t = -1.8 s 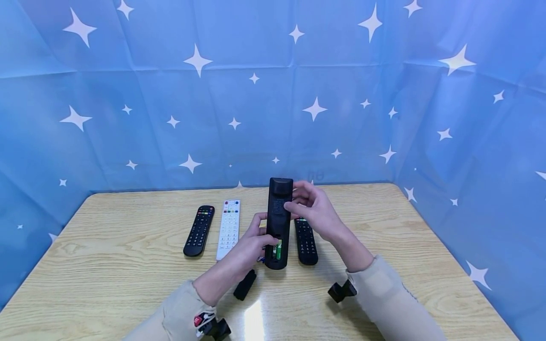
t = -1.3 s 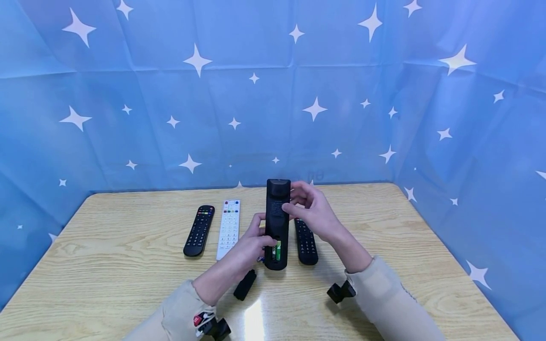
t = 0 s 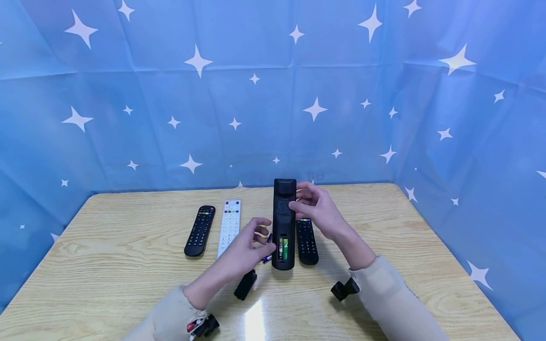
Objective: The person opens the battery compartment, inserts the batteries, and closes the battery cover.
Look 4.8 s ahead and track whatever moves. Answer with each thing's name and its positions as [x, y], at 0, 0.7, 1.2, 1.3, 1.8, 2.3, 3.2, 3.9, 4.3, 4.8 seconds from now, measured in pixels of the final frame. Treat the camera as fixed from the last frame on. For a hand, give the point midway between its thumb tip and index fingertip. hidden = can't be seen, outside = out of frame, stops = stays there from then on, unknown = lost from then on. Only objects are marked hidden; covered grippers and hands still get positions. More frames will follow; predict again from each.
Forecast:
black battery cover: [246, 285] [246, 285] [246, 286] [246, 286] [247, 286] [250, 283] [270, 264] [276, 253] stops
left hand: [281, 234] [269, 266] [260, 276] [258, 278] [258, 281] [263, 276] [280, 258] [284, 248] stops

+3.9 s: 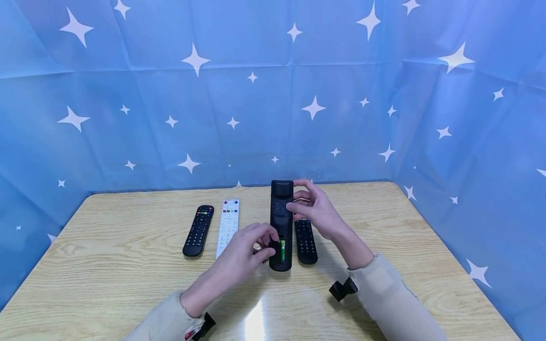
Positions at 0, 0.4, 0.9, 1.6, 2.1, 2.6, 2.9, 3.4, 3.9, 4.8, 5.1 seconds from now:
large black remote control: [282, 225] [279, 225] [278, 225] [277, 228] [276, 229] [276, 228] [276, 228] [274, 229] [275, 227] [271, 225] [270, 223]
left hand: [283, 248] [284, 246] [283, 246] [283, 243] [280, 240] [277, 228] stops
right hand: [296, 195] [294, 194] [292, 194] [291, 196] [290, 196] [290, 195] [290, 195] [290, 195] [291, 195] [284, 196] [281, 199]

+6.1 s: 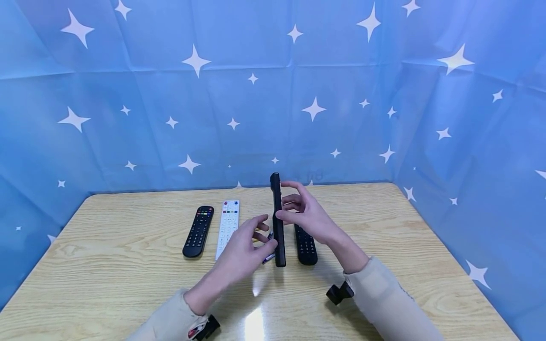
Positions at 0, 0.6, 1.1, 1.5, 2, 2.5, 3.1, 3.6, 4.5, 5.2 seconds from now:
large black remote control: [278, 220] [294, 219] [309, 220] [318, 222] [325, 227] [330, 231] stops
left hand: [279, 228] [274, 235] [273, 238] [270, 238] [265, 237] [258, 232] [244, 225] [243, 228] [238, 224] [238, 220]
right hand: [285, 198] [298, 198] [311, 199] [319, 201] [326, 207] [328, 213] [327, 212] [326, 209] [316, 214] [312, 216]

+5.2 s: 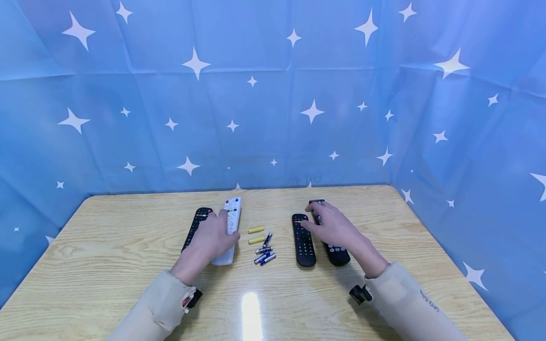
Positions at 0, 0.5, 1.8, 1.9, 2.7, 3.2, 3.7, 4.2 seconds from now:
white remote control: [229, 230] [232, 226] [246, 221] [246, 221] [249, 218] stops
left hand: [237, 222] [239, 217] [251, 213] [251, 213] [253, 209] [249, 203] [244, 199] [243, 200]
right hand: [311, 217] [306, 219] [280, 232] [276, 234] [261, 235] stops

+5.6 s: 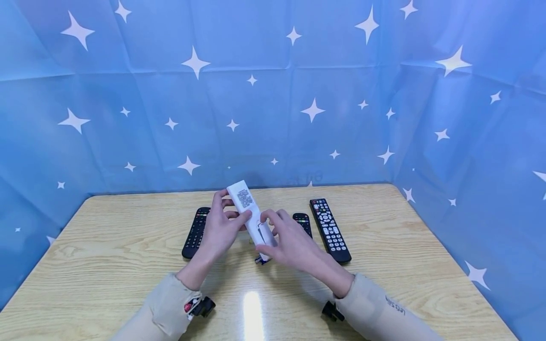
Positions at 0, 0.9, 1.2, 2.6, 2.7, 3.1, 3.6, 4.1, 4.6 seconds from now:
white remote control: [253, 219] [251, 218] [244, 217] [232, 213] stops
white battery cover: [267, 236] [270, 228] [276, 231] [279, 268] [279, 268] [278, 272] stops
left hand: [247, 200] [245, 200] [239, 200] [229, 196] stops
right hand: [265, 237] [271, 227] [275, 231] [286, 272] [286, 273] [281, 276] [272, 264] stops

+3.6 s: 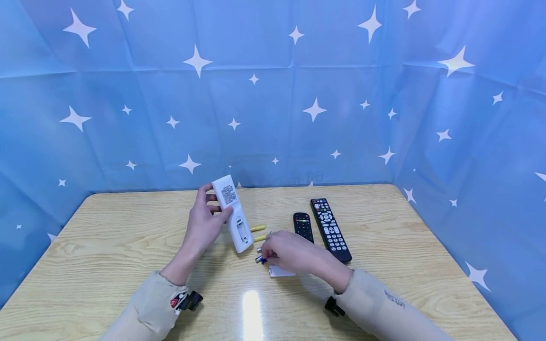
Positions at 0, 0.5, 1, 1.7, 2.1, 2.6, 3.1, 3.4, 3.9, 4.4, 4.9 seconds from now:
white remote control: [233, 214] [233, 215] [233, 215] [235, 215] [236, 215] [239, 216] [242, 217] [243, 218] [247, 217] stops
blue battery: [264, 260] [267, 262] [267, 263] [261, 245] [259, 240] stops
left hand: [230, 196] [230, 197] [230, 197] [232, 197] [234, 197] [237, 198] [239, 199] [241, 200] [244, 200] stops
right hand: [272, 263] [274, 263] [273, 266] [266, 248] [265, 243] [264, 236] [262, 238] [261, 238] [260, 236] [259, 230] [261, 221]

